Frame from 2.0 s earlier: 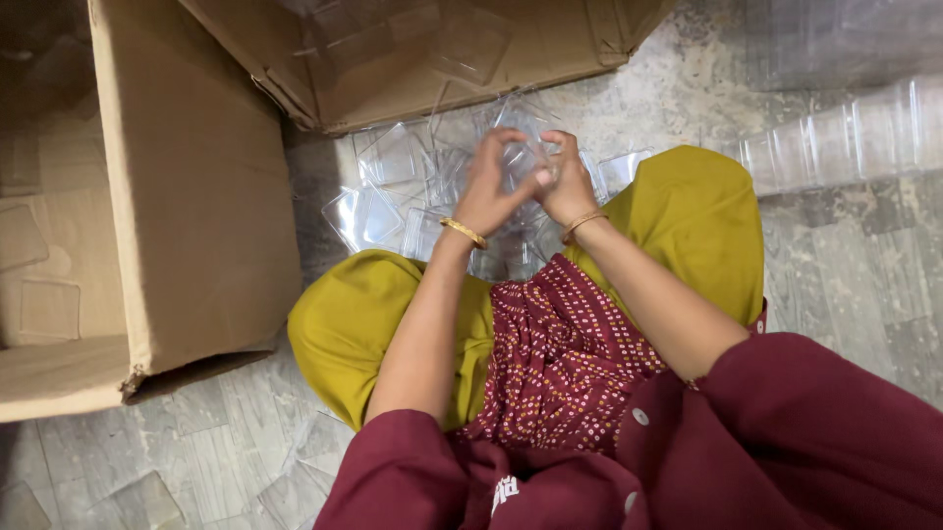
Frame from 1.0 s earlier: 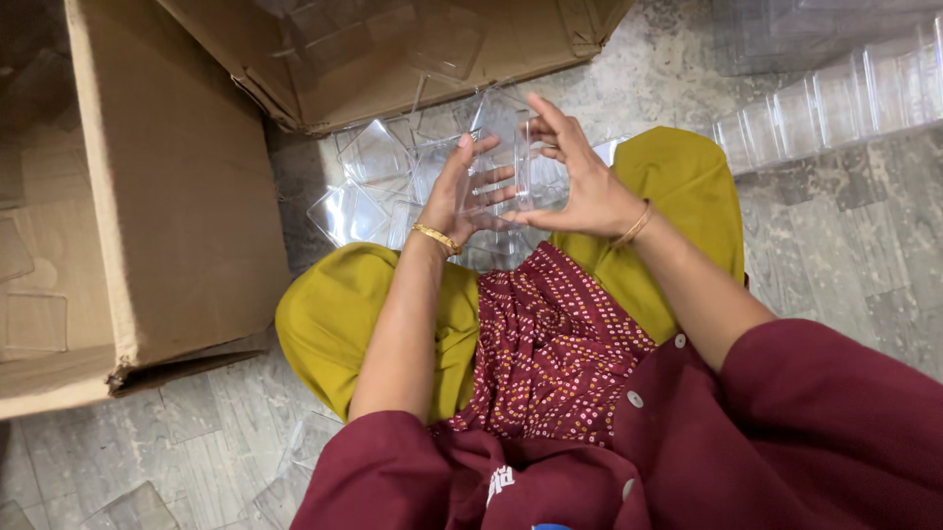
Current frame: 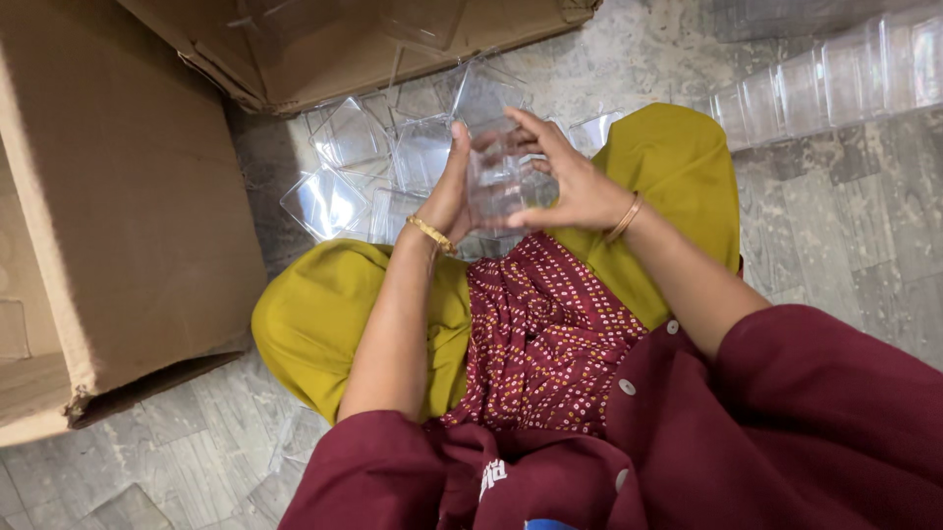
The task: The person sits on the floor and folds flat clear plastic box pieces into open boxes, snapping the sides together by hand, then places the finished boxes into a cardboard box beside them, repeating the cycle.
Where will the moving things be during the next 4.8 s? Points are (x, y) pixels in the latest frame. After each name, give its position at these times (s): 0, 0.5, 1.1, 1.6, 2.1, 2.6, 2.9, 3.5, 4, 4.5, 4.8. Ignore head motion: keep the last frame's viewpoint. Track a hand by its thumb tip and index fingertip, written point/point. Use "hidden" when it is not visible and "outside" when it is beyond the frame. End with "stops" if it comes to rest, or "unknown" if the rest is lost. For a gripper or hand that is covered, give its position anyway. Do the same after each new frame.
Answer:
clear plastic box: (508, 174) (527, 171) (609, 115) (599, 92) (568, 109) (567, 121) (557, 118) (516, 158) (525, 150) (506, 175) (505, 177)
left hand: (453, 128)/(494, 132) (465, 124)/(487, 118) (427, 194)/(421, 125) outside/(311, 499) (334, 94)/(290, 38) outside outside (459, 154)/(447, 142) (448, 114)/(484, 108) (469, 117)/(509, 140) (470, 118)/(511, 143)
right hand: (514, 226)/(512, 115) (544, 151)/(521, 149) (640, 97)/(610, 59) (650, 57)/(608, 42) (583, 89)/(569, 66) (573, 102)/(559, 83) (571, 103)/(557, 81) (506, 211)/(523, 106) (536, 200)/(548, 99) (515, 229)/(520, 105) (514, 235)/(516, 115)

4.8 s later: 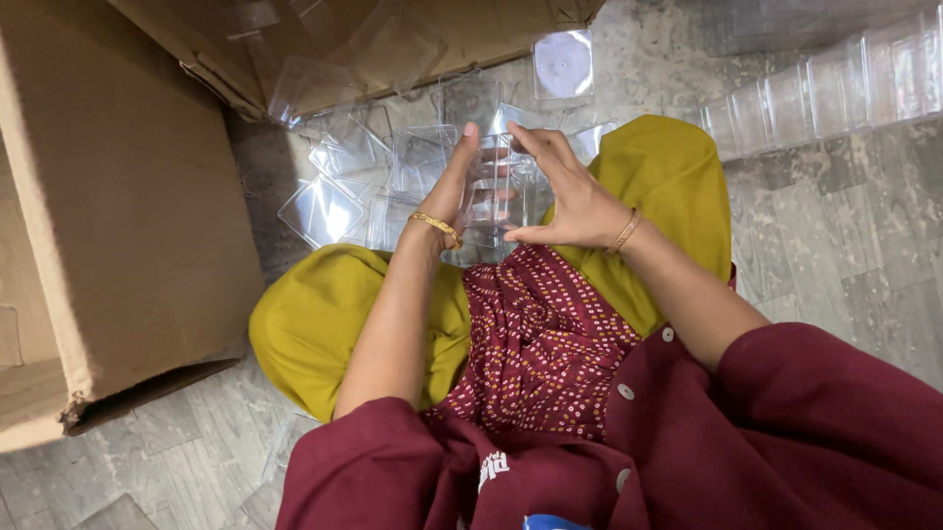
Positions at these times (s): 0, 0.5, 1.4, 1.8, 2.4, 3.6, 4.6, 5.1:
clear square plastic lid: (563, 65) (563, 65) (563, 65) (563, 65) (550, 76) (462, 171) (491, 187) (636, 146)
left hand: (467, 128)/(507, 152) (443, 138)/(482, 148) (405, 126)/(437, 128) (404, 127)/(434, 127) (422, 129)/(442, 129) (420, 127)/(457, 129) (466, 143)/(500, 145) (482, 148)/(514, 141)
right hand: (510, 242)/(512, 125) (499, 249)/(501, 132) (925, 117)/outside unknown

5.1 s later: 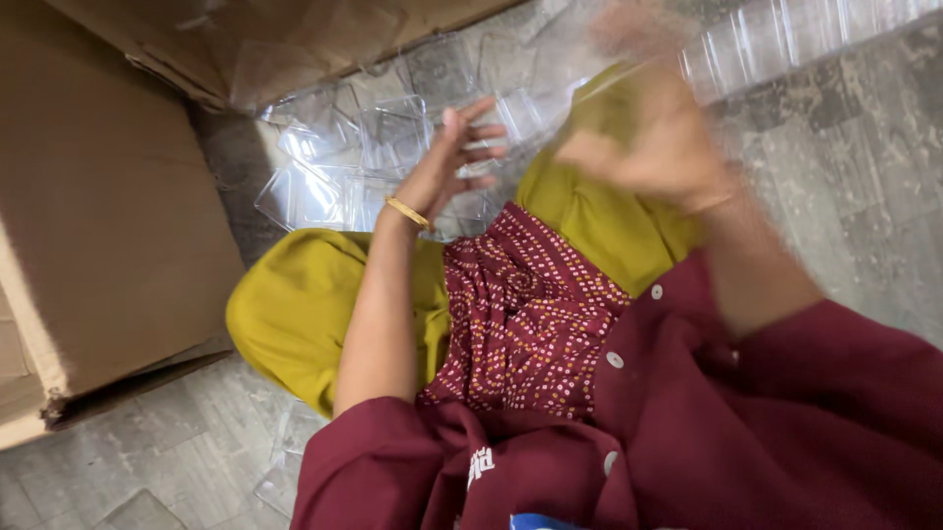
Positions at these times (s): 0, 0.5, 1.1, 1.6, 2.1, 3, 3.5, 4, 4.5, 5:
long row of clear plastic boxes: (788, 32) (788, 32) (788, 32) (823, 4) outside hidden hidden hidden outside outside
clear plastic box: hidden hidden hidden hidden hidden hidden hidden (702, 20) (659, 41) (659, 41)
left hand: (449, 116)/(486, 107) (448, 125)/(457, 117) (446, 130)/(453, 122) (440, 143)/(444, 136) (438, 154)/(441, 148) (430, 180)/(433, 175) (440, 167)/(437, 153) (441, 162)/(430, 141) (310, 98)/(303, 69) (369, 128)/(336, 107)

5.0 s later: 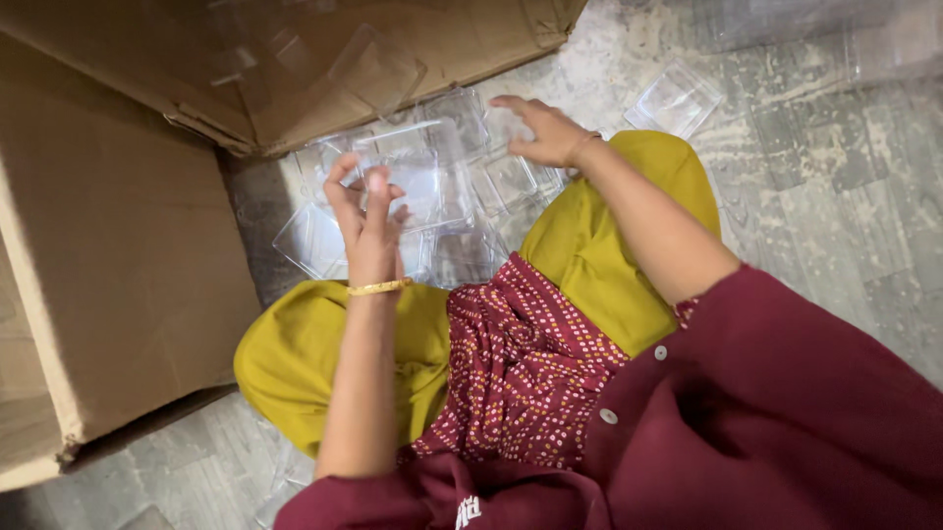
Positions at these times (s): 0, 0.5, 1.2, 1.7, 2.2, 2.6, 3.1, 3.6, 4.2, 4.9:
clear plastic box: (405, 177) (473, 198) (478, 222) (480, 219) (489, 210) (492, 215) (503, 222) (508, 226) (514, 246) (690, 82)
left hand: (381, 179)/(353, 156) (407, 172)/(471, 159) (464, 177)/(500, 171) (466, 182)/(497, 172) (475, 183)/(505, 178) (478, 188)/(505, 184) (482, 194)/(511, 192) (488, 194)/(516, 196) (526, 241)/(539, 214) (468, 180)/(463, 153)
right hand: (501, 149)/(481, 97) (513, 173)/(514, 147) (514, 256)/(517, 142) (515, 268)/(517, 160) (516, 265)/(524, 151) (515, 272)/(519, 161) (518, 278)/(526, 172) (521, 283)/(524, 176) (536, 257)/(531, 181) (659, 116)/(702, 28)

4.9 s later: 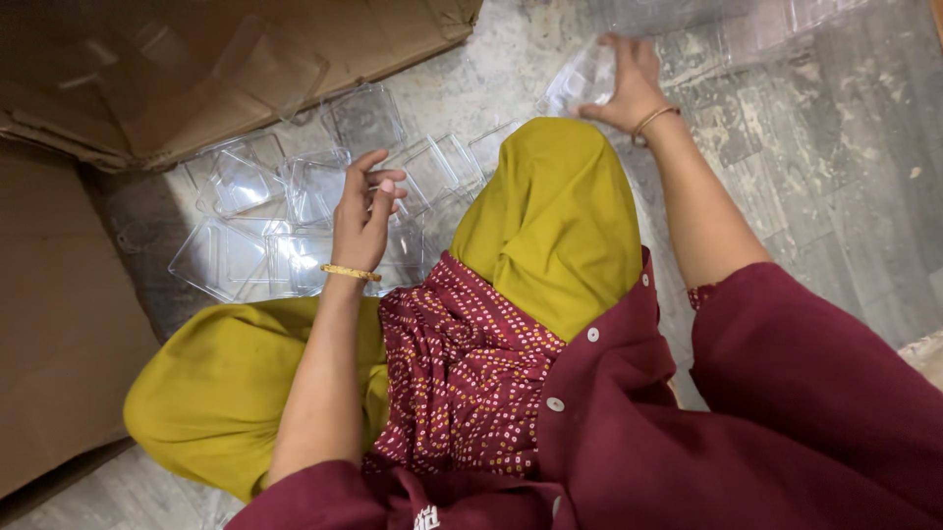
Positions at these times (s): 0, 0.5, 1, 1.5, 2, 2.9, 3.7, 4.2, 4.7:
clear plastic box: (575, 91) (578, 97) (599, 93) (686, 60) (679, 51) (679, 51) (679, 51) (679, 51) hidden
clear plastic box: (592, 71) (602, 69) (620, 71) (717, 44) (711, 40) (711, 40) (711, 40) (711, 40) hidden
clear plastic box: hidden hidden hidden hidden hidden (399, 169) (416, 188) (419, 194) (648, 53)
left hand: (388, 181)/(380, 152) (382, 186)/(382, 166) (371, 189)/(376, 178) (370, 198)/(375, 189) (365, 135)/(364, 117) (366, 178)/(353, 152) (373, 160)/(420, 159) (384, 165)/(423, 167) (350, 160)/(377, 151)
right hand: (569, 106)/(598, 20) (602, 65)/(586, 75) (633, 52)/(613, 55) outside (527, 98)/(528, 80) (427, 196)/(433, 170) (434, 242)/(429, 123) (426, 256)/(421, 137) (597, 110)/(678, 13)

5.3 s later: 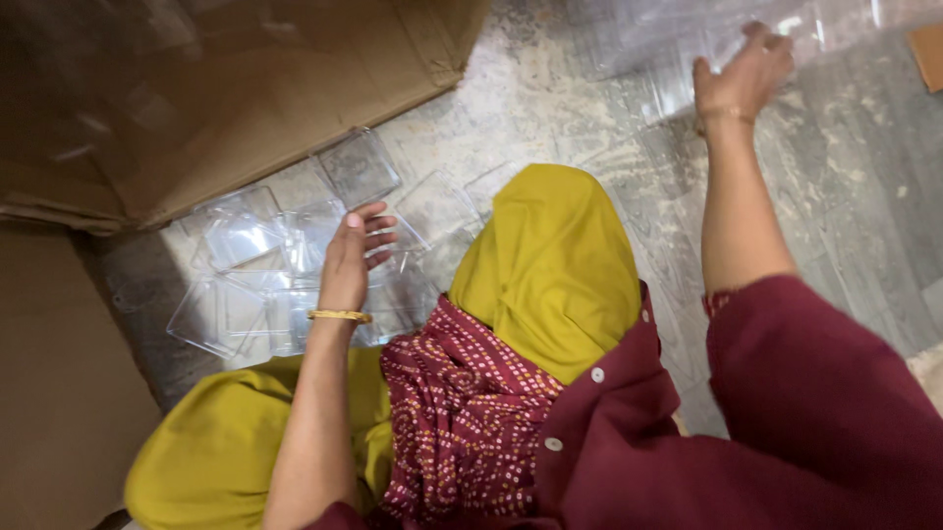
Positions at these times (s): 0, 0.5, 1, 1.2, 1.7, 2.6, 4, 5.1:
clear plastic box: hidden hidden hidden hidden (429, 179) (438, 191) (330, 214) (417, 241)
left hand: (353, 215)/(381, 208) (352, 212)/(380, 203) (358, 203)/(384, 194) (352, 200)/(374, 192) (350, 192)/(325, 164) (362, 203)/(334, 153) (269, 210)/(303, 173) (390, 213)/(423, 196)
right hand: (701, 56)/(750, 15) outside outside (371, 39)/(325, 4) (452, 148)/(440, 133) (452, 152)/(443, 141) (453, 218)/(441, 211) (444, 298)/(424, 185)

